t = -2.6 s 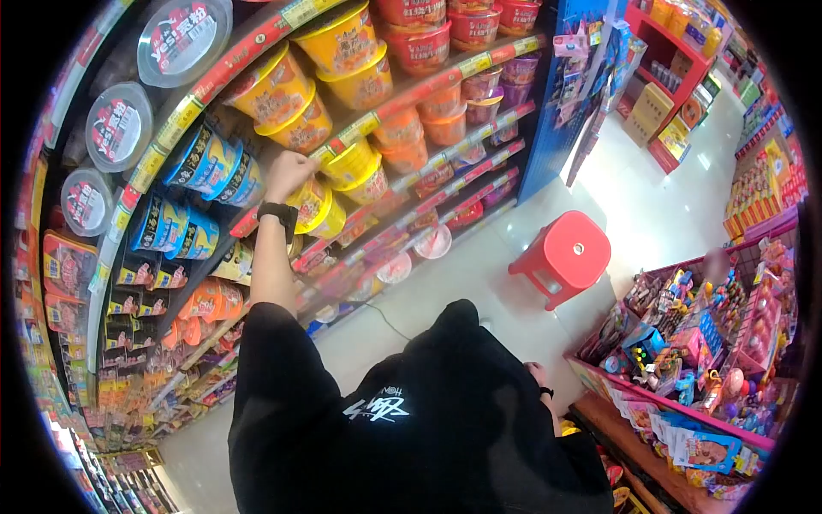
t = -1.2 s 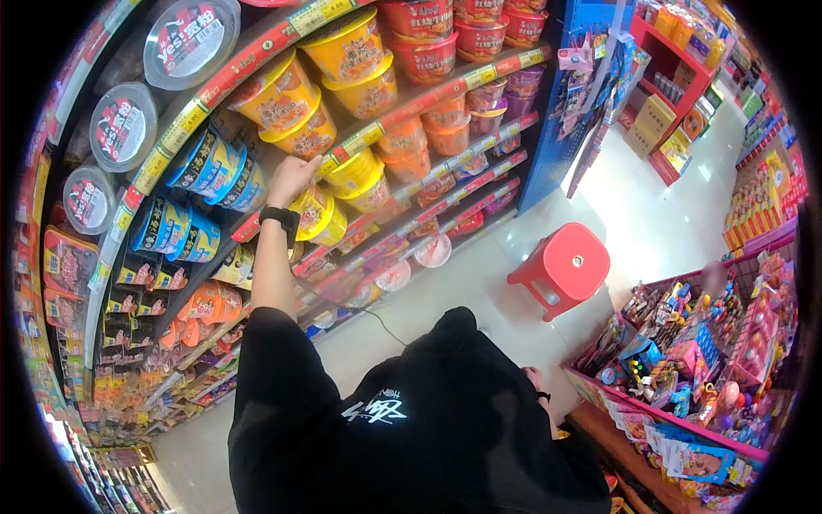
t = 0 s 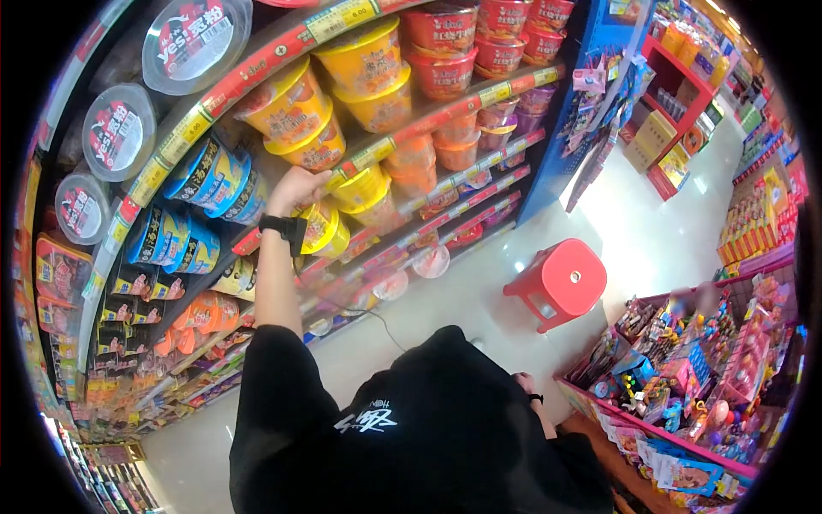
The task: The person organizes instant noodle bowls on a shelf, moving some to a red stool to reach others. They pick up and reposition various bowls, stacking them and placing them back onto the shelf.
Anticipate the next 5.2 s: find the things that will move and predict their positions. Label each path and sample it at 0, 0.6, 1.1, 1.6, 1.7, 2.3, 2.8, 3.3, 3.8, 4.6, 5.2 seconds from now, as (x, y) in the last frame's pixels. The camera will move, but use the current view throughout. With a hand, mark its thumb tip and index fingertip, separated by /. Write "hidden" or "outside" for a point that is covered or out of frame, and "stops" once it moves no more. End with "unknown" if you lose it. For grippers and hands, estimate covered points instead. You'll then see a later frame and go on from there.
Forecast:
right hand: (512, 374)/(511, 375) (385, 200)/(363, 165) (369, 185)/(345, 163) (365, 170)/(352, 143) (364, 170)/(350, 143) (365, 171)/(352, 143) (366, 171)/(352, 145) (367, 166)/(355, 141) (423, 127)/(415, 107) (423, 122)/(421, 107) (422, 118)/(418, 104)

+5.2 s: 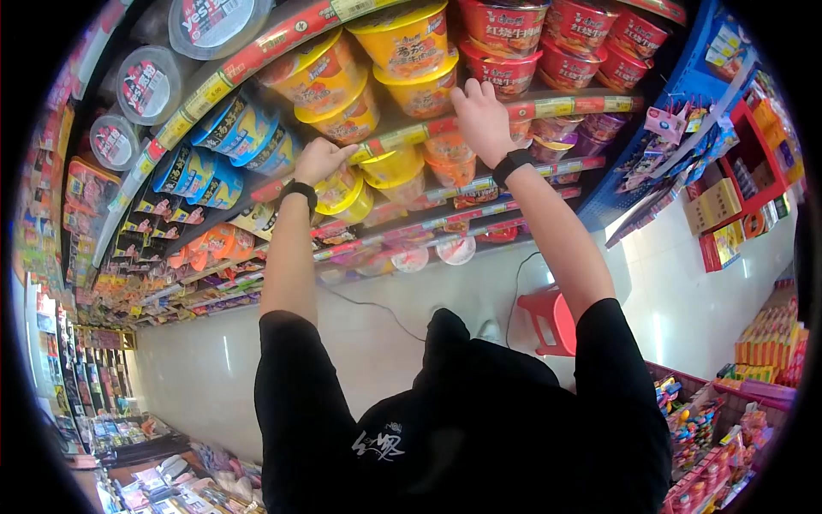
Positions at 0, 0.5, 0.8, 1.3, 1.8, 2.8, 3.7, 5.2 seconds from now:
left hand: (356, 149)/(338, 172) (357, 149)/(342, 171) (357, 149)/(343, 172) (356, 149)/(344, 172) (356, 149)/(345, 173) (355, 150)/(345, 173) (350, 148)/(344, 171) (380, 160)/(378, 167)
right hand: (462, 115)/(460, 99) (460, 109)/(458, 100) (463, 113)/(457, 98) (463, 115)/(458, 97) (462, 117)/(456, 95) (461, 116)/(456, 95) (455, 120)/(453, 105) (517, 226)/(545, 200)

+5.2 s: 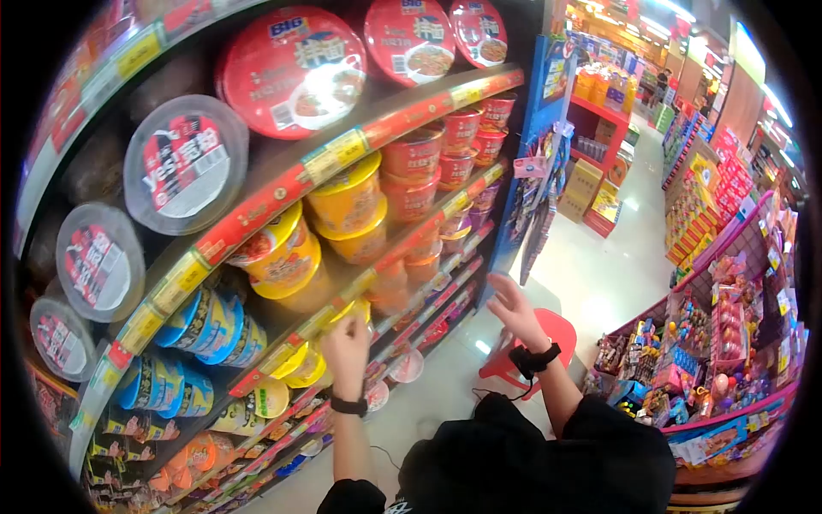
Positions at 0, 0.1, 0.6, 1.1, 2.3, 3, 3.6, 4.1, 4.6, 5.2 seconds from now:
red instant noodle bowl: (411, 150) (411, 150) (431, 154) (546, 235) (602, 280) (609, 279) (603, 305) (607, 290) (606, 295) (606, 300)
left hand: (361, 310)/(356, 317) (399, 290)/(391, 286) (433, 182)/(401, 161) (538, 284)/(521, 255) (582, 287)/(584, 277) (591, 282)/(595, 273) (595, 305)/(589, 302) (555, 293)/(554, 289) (478, 191)/(464, 175) (470, 158)/(447, 134)
right hand: (487, 304)/(493, 275) (502, 274)/(504, 245) (462, 145)/(455, 139) (570, 243)/(571, 227) (609, 289)/(616, 286) (613, 287)/(619, 288) (613, 302)/(611, 307) (606, 298)/(604, 298) (550, 196)/(537, 174) (500, 135)/(489, 118)

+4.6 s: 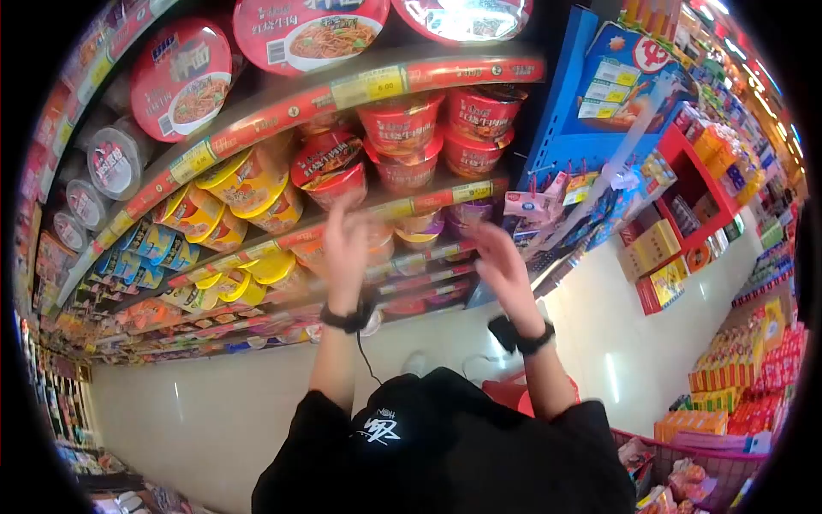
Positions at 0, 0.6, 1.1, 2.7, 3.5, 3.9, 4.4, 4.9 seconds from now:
red instant noodle bowl: (401, 125) (399, 136) (446, 213) (573, 398) (577, 397) (577, 397) (577, 397) hidden
red instant noodle bowl: (406, 167) (406, 167) (406, 167) (406, 167) (407, 150) (420, 189) (567, 386) (590, 403)
left hand: (360, 220)/(358, 192) (365, 175)/(359, 134) (382, 259)/(378, 223) (427, 357)/(438, 347) (394, 194)/(372, 164) (402, 257)/(389, 214) (530, 385)/(550, 365) (571, 408)/(587, 389)
right hand: (477, 268)/(479, 228) (420, 155)/(440, 122) (478, 256)/(495, 223) (568, 414)/(568, 408) (419, 158)/(426, 152) (435, 227)/(469, 190) (564, 408)/(580, 403) (585, 417)/(597, 415)

